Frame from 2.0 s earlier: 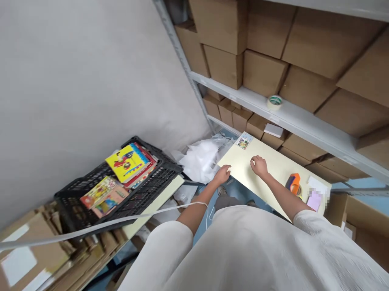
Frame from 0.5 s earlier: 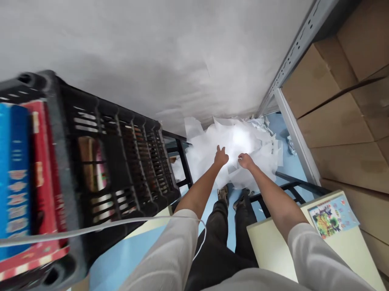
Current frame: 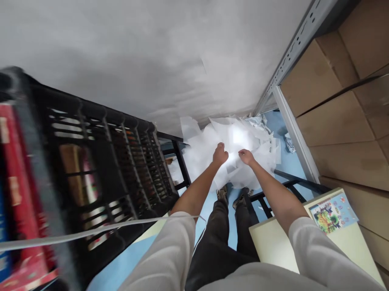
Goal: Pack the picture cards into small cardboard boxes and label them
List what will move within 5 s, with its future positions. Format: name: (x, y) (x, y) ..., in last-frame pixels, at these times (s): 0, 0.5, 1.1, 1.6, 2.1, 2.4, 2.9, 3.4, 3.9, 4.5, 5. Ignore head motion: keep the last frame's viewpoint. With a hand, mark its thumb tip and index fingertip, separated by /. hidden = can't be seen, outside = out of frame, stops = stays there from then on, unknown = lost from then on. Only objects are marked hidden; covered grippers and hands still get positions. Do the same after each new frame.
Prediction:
picture card pack: (333, 213) (333, 213) (333, 213) (333, 213) (333, 213) (333, 213) (333, 213) (333, 213) (333, 213) (331, 213) outside
white foam wrapping sheet: (232, 152) (238, 152) (292, 183) (345, 270) (327, 281) (300, 260) (293, 257) (291, 244) (277, 214) (274, 212) (291, 243)
left hand: (225, 153)/(224, 143) (241, 181)/(251, 173) (305, 187)/(309, 181) (328, 290)/outside outside/(305, 282) (286, 256)/(292, 246) (279, 246)/(301, 219) (270, 242)/(301, 230) (269, 244)/(299, 225) (271, 240)/(298, 224) (271, 245)/(301, 225)
right hand: (239, 154)/(237, 153) (252, 147)/(253, 142) (306, 212)/(303, 198) outside outside outside/(308, 279) outside/(314, 277) (319, 256)/(320, 245) (312, 213)/(321, 219) (322, 217)/(319, 217) outside

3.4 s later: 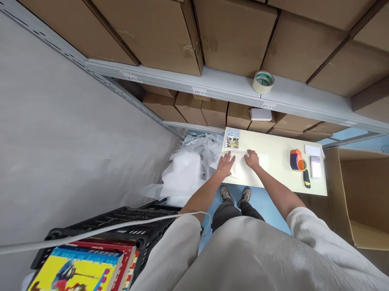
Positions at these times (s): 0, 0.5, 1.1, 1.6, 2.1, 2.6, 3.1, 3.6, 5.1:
picture card pack: (232, 139) (232, 139) (231, 138) (256, 141) (256, 153) (256, 165) (256, 162) (255, 161) (261, 158)
white foam wrapping sheet: (238, 165) (223, 163) (222, 164) (238, 165) (238, 163) (236, 161) (238, 161) (237, 162) (230, 159)
left hand: (231, 175)/(235, 156) (233, 176)/(235, 155) (232, 174)/(235, 155) (232, 175)/(234, 154) (237, 172)/(238, 155) (250, 175)/(252, 164) (254, 176)/(261, 167) (252, 173)/(258, 161) (252, 173)/(256, 167)
right hand: (246, 155)/(247, 151) (233, 146)/(240, 143) (236, 142)/(238, 143) (262, 145)/(261, 147) unknown

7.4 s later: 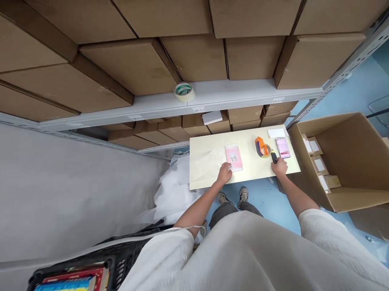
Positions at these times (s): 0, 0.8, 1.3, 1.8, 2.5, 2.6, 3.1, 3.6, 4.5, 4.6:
white foam wrapping sheet: (207, 164) (207, 164) (198, 166) (197, 165) (198, 165) (198, 166) (197, 168) (198, 166) (204, 163) (204, 164)
black and yellow utility knife: (275, 159) (251, 157) (222, 157) (216, 156) (218, 166) (219, 170) (223, 184) (234, 165) (248, 87) (247, 88)
left hand: (229, 171)/(232, 165) (220, 170)/(222, 164) (216, 164)/(218, 156) (218, 167)/(218, 155) (219, 167)/(218, 154) (219, 167)/(218, 154) (216, 168)/(216, 157) (210, 176)/(214, 169) stops
right hand: (273, 163)/(276, 160) (251, 161)/(251, 156) (225, 159)/(226, 161) (219, 159)/(222, 159) (221, 171)/(224, 171) (221, 175)/(224, 175) (225, 190)/(228, 189) (235, 169)/(238, 171) (252, 91)/(251, 87) (251, 91)/(251, 87)

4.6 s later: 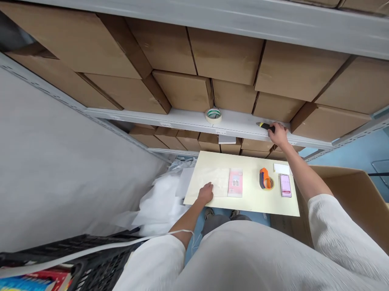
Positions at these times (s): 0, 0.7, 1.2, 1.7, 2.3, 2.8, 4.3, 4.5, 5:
white foam wrapping sheet: (205, 181) (198, 181) (196, 183) (194, 185) (192, 183) (177, 184) (178, 177) hidden hidden
black and yellow utility knife: (266, 127) (275, 127) stops
left hand: (210, 192)/(213, 187) (217, 181)/(220, 171) (220, 180)/(219, 170) (217, 182)/(215, 172) (207, 184)/(209, 178) (186, 191)/(190, 189) (192, 183)/(196, 175) (207, 180)/(212, 173) (230, 189)/(234, 183)
right hand: (270, 130)/(270, 127) (226, 179)/(225, 172) (225, 181)/(225, 172) (225, 181)/(226, 172) (226, 182)/(226, 172) (202, 189)/(198, 182) (212, 184)/(210, 179) (228, 184)/(227, 178) (242, 185)/(244, 181)

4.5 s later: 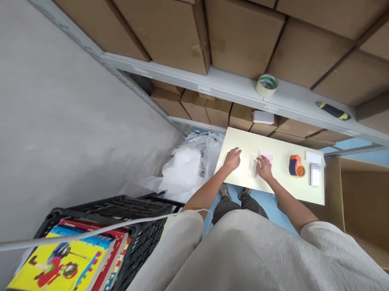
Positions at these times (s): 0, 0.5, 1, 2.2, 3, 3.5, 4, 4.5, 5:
picture card pack: (266, 164) (264, 164) (249, 163) (232, 140) (236, 145) stops
left hand: (237, 158)/(242, 152) (258, 170)/(261, 164) (241, 158)/(243, 155) (229, 155)/(232, 147) (229, 159)/(232, 151) (232, 174)/(233, 164) (222, 216)/(219, 201) outside outside
right hand: (258, 164)/(256, 159) (270, 167)/(271, 163) (262, 163)/(260, 161) (237, 145)/(237, 145) (245, 153)/(244, 151) (245, 169)/(242, 167) (232, 201)/(226, 199) outside outside

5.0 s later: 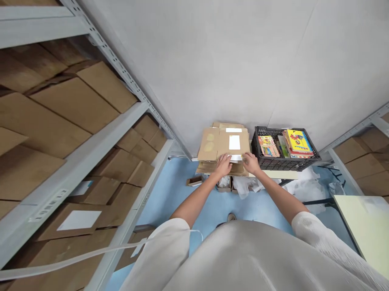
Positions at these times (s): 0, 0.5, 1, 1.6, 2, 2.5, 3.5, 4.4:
flattened cardboard box with white labels: (224, 144) (224, 145) (222, 141) (233, 132) (284, 140) (375, 190) outside (387, 244)
left hand: (230, 164)/(232, 156) (221, 163)/(220, 150) (219, 156)/(223, 152) (225, 148)/(232, 142) (273, 153)/(280, 150) (354, 195)/(362, 197) (380, 235)/(388, 244) (369, 224)/(371, 225)
right hand: (243, 162)/(241, 156) (235, 162)/(235, 152) (237, 157)/(232, 152) (249, 150)/(244, 141) (297, 165)/(294, 153) (382, 223)/(379, 210) outside outside

